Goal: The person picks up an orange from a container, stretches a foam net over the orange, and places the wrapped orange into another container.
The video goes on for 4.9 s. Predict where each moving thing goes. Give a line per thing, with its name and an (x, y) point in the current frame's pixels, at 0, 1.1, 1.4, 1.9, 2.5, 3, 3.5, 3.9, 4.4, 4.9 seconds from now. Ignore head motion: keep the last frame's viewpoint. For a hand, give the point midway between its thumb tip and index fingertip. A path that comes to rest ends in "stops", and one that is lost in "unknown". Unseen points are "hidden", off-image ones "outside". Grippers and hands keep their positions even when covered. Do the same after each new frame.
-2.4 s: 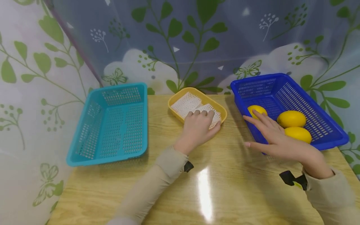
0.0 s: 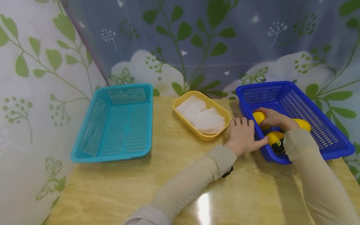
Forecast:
yellow-orange citrus fruit: (259, 118) (262, 117) (264, 117) (267, 116) (266, 114) (253, 120) (238, 133) (231, 142) (220, 155) (216, 162)
left hand: (254, 132) (254, 132) (253, 132) (254, 132) (245, 128) (226, 139) (208, 150) (209, 154) stops
right hand: (251, 120) (255, 118) (256, 117) (259, 115) (258, 113) (244, 118) (229, 129) (222, 139) (214, 150) (211, 157)

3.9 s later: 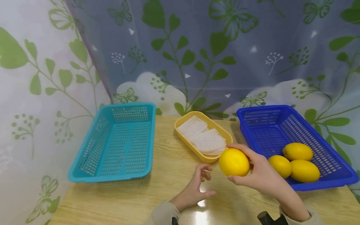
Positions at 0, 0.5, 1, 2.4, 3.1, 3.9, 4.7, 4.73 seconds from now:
yellow-orange citrus fruit: (234, 162) (223, 176) (218, 183) (212, 185) (211, 185) (212, 188) stops
left hand: (211, 174) (210, 174) (210, 175) (212, 179) (214, 181) stops
right hand: (225, 158) (216, 170) (213, 177) (208, 178) (216, 172) (217, 164) (216, 161) (216, 161)

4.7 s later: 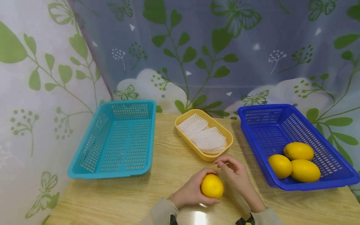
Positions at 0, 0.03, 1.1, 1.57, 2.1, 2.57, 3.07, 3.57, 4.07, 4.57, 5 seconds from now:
white foam net sleeve: (210, 139) (210, 139) (210, 139) (211, 139) (211, 138) (213, 138) (214, 145) (217, 154) (226, 174) (228, 185) (228, 189)
left hand: (216, 183) (216, 182) (208, 144) (207, 145) (206, 139) (211, 135) (213, 133) (215, 145) (218, 161) (217, 166) (215, 169)
right hand: (216, 160) (217, 159) (212, 141) (210, 143) (214, 138) (216, 135) (220, 132) (219, 141) (218, 152) (218, 160) unknown

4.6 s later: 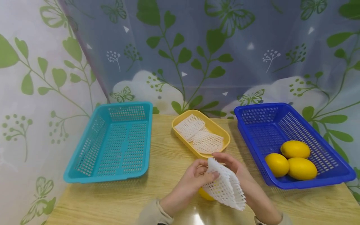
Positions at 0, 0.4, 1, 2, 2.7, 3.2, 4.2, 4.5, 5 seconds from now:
white foam net sleeve: (224, 185) (224, 190) (217, 189) (213, 183) (212, 186) (210, 187) stops
left hand: (213, 166) (212, 169) (211, 171) (202, 164) (196, 169) (195, 172) (197, 173) stops

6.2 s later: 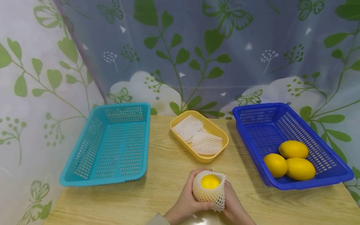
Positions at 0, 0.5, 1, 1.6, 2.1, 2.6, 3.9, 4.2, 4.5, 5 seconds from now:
yellow-orange citrus fruit: (210, 187) (211, 184) (210, 183) (199, 173) (202, 176) (203, 177) (198, 177) (194, 177) (183, 173) (156, 165)
white foam net sleeve: (210, 191) (211, 190) (210, 188) (200, 175) (203, 179) (203, 180) (199, 180) (195, 180) (184, 176) (158, 167)
left hand: (208, 181) (210, 184) (209, 181) (198, 167) (198, 169) (199, 169) (198, 169) (195, 169) (183, 164) (159, 158)
right hand: (210, 172) (211, 172) (209, 173) (216, 168) (213, 168) (214, 169) (209, 171) (207, 169) (201, 159) unknown

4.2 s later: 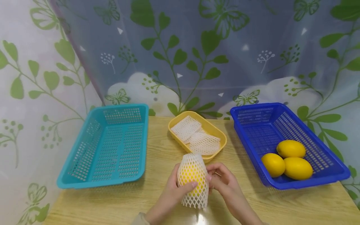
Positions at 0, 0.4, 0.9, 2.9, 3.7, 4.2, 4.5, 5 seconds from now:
yellow-orange citrus fruit: (192, 178) (181, 174) (155, 166) (109, 129) (109, 133) (108, 135) (105, 136) (105, 136)
white foam net sleeve: (193, 181) (182, 177) (156, 168) (110, 132) (109, 135) (108, 135) (105, 136) (105, 136)
left hand: (193, 169) (181, 165) (156, 159) (109, 125) (110, 127) (115, 127) (118, 118) (141, 117)
right hand: (205, 169) (199, 160) unknown

